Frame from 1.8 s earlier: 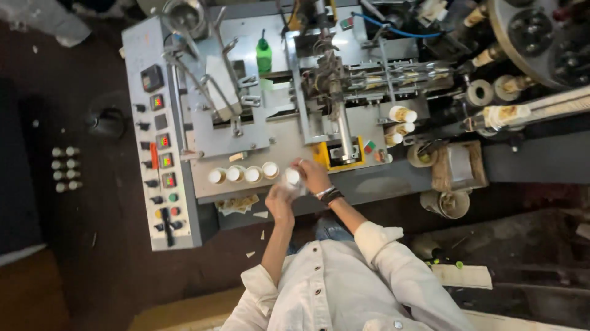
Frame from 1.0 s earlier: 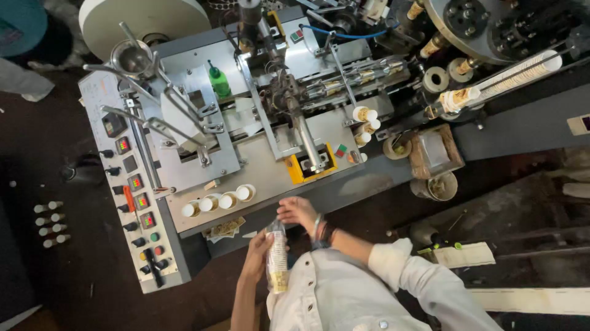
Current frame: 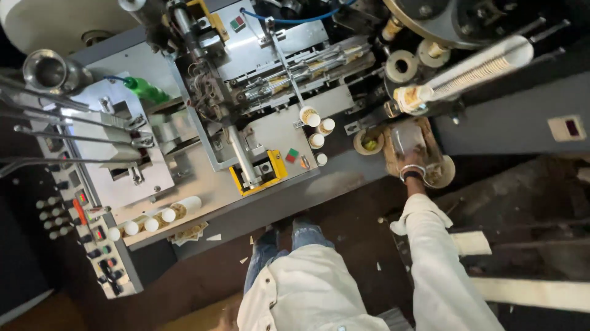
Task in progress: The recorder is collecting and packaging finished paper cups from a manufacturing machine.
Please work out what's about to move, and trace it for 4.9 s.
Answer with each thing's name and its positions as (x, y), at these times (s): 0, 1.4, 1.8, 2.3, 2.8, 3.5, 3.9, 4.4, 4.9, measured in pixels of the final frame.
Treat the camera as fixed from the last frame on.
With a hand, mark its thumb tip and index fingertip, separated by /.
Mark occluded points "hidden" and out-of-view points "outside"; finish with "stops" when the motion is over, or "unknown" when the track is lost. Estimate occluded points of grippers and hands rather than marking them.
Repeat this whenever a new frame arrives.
bunch of clear plastic sleeves: (407, 140) (306, 205) (274, 225) (234, 239) (205, 258) (180, 298) (169, 293) (218, 276) (207, 236)
clear plastic sleeve: hidden hidden hidden hidden hidden (184, 304) (186, 312) (218, 304) (185, 226)
left hand: (240, 313)/(237, 305) (287, 199)/(289, 193) (254, 227)/(260, 207) (192, 234)/(186, 217) (211, 254)/(220, 255) (188, 287)/(193, 275) (170, 287)/(183, 279) (220, 281)/(223, 276) (186, 220)/(188, 218)
right hand: (403, 151)/(411, 151) (332, 210)/(331, 204) (311, 228)/(309, 224) (281, 245)/(279, 245) (210, 286)/(200, 248) (149, 286)/(152, 286) (180, 266)/(182, 269) (216, 281)/(216, 279) (166, 205)/(164, 203)

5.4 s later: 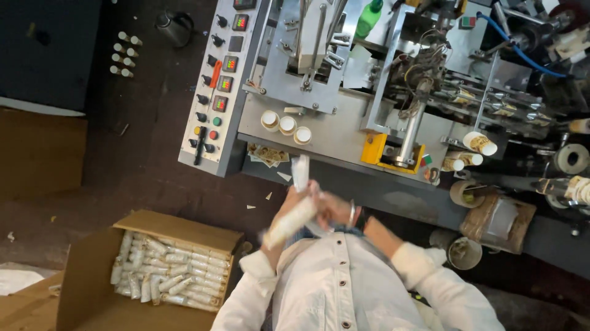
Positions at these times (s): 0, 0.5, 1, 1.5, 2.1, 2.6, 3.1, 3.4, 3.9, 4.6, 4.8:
short paper cup stack: (289, 223) (289, 240) hidden hidden hidden hidden hidden hidden hidden hidden hidden
short paper cup stack: (302, 135) (302, 135) (302, 135) (302, 135) (302, 135) (302, 135) (302, 135) (304, 161) (273, 221) hidden hidden
bunch of clear plastic sleeves: (301, 179) (271, 200) (240, 246) (293, 184) (298, 185) (293, 188) (279, 165) (292, 178) (273, 186) (199, 249) (235, 222)
clear plastic sleeve: (291, 222) (289, 237) hidden hidden hidden hidden hidden hidden hidden hidden hidden
clear plastic sleeve: hidden hidden hidden hidden (269, 217) (262, 195) (282, 158) (303, 163) (274, 218) hidden hidden
left hand: (308, 186)/(312, 186) (286, 217)/(285, 208) (239, 251)/(231, 234) (302, 191)/(305, 190) (307, 180)/(312, 178) (300, 197)/(297, 196) (295, 157)/(295, 152) (295, 159)/(294, 161) (282, 194)/(286, 195) (210, 250)/(206, 250) (238, 218)/(240, 216)
right hand: (319, 191)/(310, 198) (285, 205)/(285, 194) (274, 221)/(274, 209) (320, 185)/(317, 189) (316, 179)/(310, 175) (305, 195)/(303, 200) (305, 143)/(304, 142) (309, 143)/(308, 140) (295, 184)/(289, 190) (311, 191)/(315, 180) (298, 156)/(312, 138)

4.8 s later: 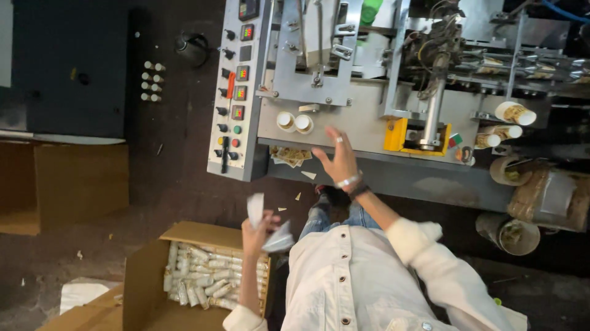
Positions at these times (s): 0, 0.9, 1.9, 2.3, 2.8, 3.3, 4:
short paper cup stack: (303, 123) (333, 122) (330, 146) (340, 154) (345, 155) (346, 157) (312, 128)
bunch of clear plastic sleeves: (263, 223) (267, 243) (289, 191) (299, 178) (306, 160) (309, 159) (242, 200)
left hand: (266, 219)/(268, 217) (232, 205)/(239, 194) (297, 171)/(302, 168) (315, 165)/(314, 167) (323, 162)/(324, 162) (331, 163)/(326, 156) (231, 173)/(237, 169)
right hand: (314, 151)/(326, 132) (318, 131)/(328, 113) (320, 154)/(325, 137) (329, 164)/(334, 144) (335, 163)/(342, 142) (338, 166)/(343, 145) (301, 134)/(311, 114)

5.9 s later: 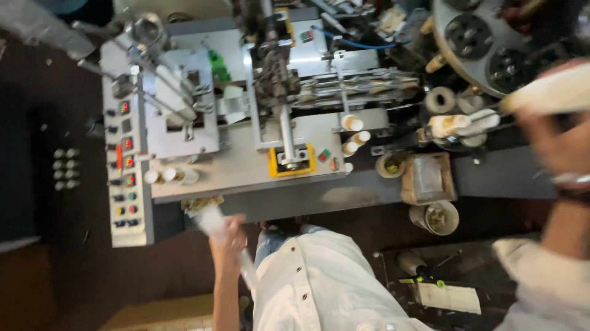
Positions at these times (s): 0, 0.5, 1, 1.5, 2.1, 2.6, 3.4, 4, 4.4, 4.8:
bunch of clear plastic sleeves: (224, 239) (170, 251) (160, 271) (155, 260) (131, 262) (141, 252) (125, 256) (156, 238) (145, 243) (140, 253)
long paper cup stack: (553, 92) (248, 230) (214, 218) (204, 221) (172, 242) (182, 235) (170, 241) (202, 214) (224, 181) (213, 174)
short paper cup stack: hidden hidden hidden hidden (192, 177) (175, 174) (186, 175) stops
left hand: (234, 223)/(239, 220) (182, 236)/(188, 221) (180, 279)/(178, 236) (164, 268)/(166, 232) (146, 265)/(145, 232) (152, 255)/(151, 224) (141, 257)/(146, 229) (154, 228)/(178, 222) (151, 235)/(168, 227) (143, 242)/(157, 234)
right hand: (526, 110)/(545, 93) (271, 242)/(259, 222) (186, 201)/(191, 188) (171, 224)/(178, 214) (189, 184)/(199, 167) (184, 195)/(196, 177) (181, 186)/(190, 165) (163, 226)/(176, 201) (192, 195)/(203, 181) (185, 185)/(194, 166)

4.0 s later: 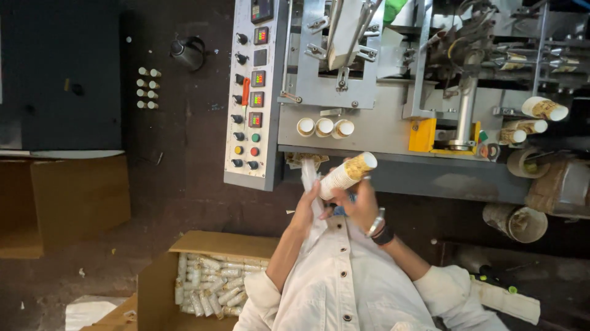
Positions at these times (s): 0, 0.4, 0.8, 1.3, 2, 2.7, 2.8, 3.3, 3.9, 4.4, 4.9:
bunch of clear plastic sleeves: (311, 191) (297, 193) (288, 201) (295, 196) (300, 206) (360, 222) (363, 223) (383, 216) (390, 212) (374, 221) (375, 218)
long paper cup stack: (347, 175) (365, 142) (361, 133) (355, 134) stops
small paper cup stack: hidden hidden hidden (372, 132) (447, 186) (492, 155) (491, 156) (474, 173) (569, 119) (587, 152) (545, 163)
tall paper cup stack: (545, 109) (545, 109) (545, 109) (545, 109) (545, 109) (545, 109) (545, 109) (545, 109) (542, 107) (549, 140) (515, 155)
medium paper cup stack: (513, 136) (513, 136) (513, 136) (513, 136) (513, 136) (513, 136) (513, 136) (513, 136) (513, 136) (513, 136) (503, 146)
small white paper cup: (495, 157) (495, 157) (495, 157) (495, 157) (495, 157) (477, 167) (474, 168) (464, 174) hidden hidden hidden
left hand: (314, 181)/(332, 179) (309, 188)/(318, 181) (296, 191)/(302, 185) (305, 187)/(311, 183) (308, 192)/(312, 186) (370, 216)/(369, 211) (374, 217)/(373, 212) (398, 217)/(394, 212) (403, 213)/(401, 208) (387, 218)/(384, 213) (388, 216)/(387, 212)
right hand: (341, 184)/(353, 160) (348, 153)/(362, 140) (349, 142)/(368, 122) (364, 138)/(379, 122) (437, 184)/(453, 177) (486, 154)/(496, 149) (485, 155)/(497, 148) (458, 174)/(469, 167) (558, 111)/(587, 103) (556, 136)/(584, 129) (506, 148)/(518, 144)

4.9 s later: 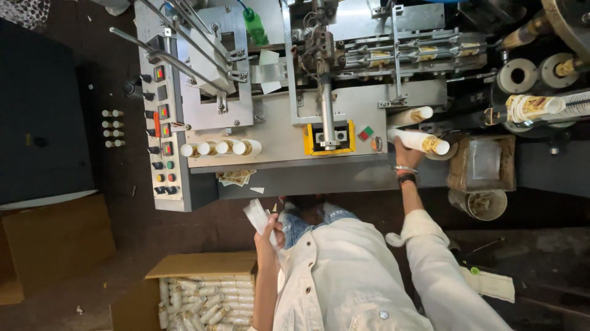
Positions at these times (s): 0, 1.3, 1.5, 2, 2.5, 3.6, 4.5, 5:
bunch of clear plastic sleeves: (262, 223) (226, 224) (223, 219) (229, 204) (226, 242) (210, 230) (211, 229) (225, 267)
small paper cup stack: (435, 145) (389, 192) (340, 191) (260, 168) (241, 174) (249, 153) (245, 153) (239, 157)
tall paper cup stack: (417, 141) (367, 188) (322, 201) (265, 204) (257, 208) (240, 215) (241, 217) (270, 216)
medium paper cup stack: (395, 135) (333, 187) (286, 220) (242, 274) (228, 281) (221, 271) (219, 272) (233, 263)
left hand: (272, 220)/(276, 216) (241, 223)/(246, 220) (239, 221)/(243, 203) (248, 219)/(243, 176) (241, 260)/(226, 214) (224, 240)/(220, 210) (225, 243)/(221, 211) (238, 278)/(232, 233)
right hand: (396, 137)/(407, 132) (319, 189)/(324, 181) (276, 229)/(275, 216) (255, 257)/(252, 243) (241, 196)/(241, 185) (253, 170)/(267, 151) (245, 160)/(254, 141) (254, 212)/(258, 197)

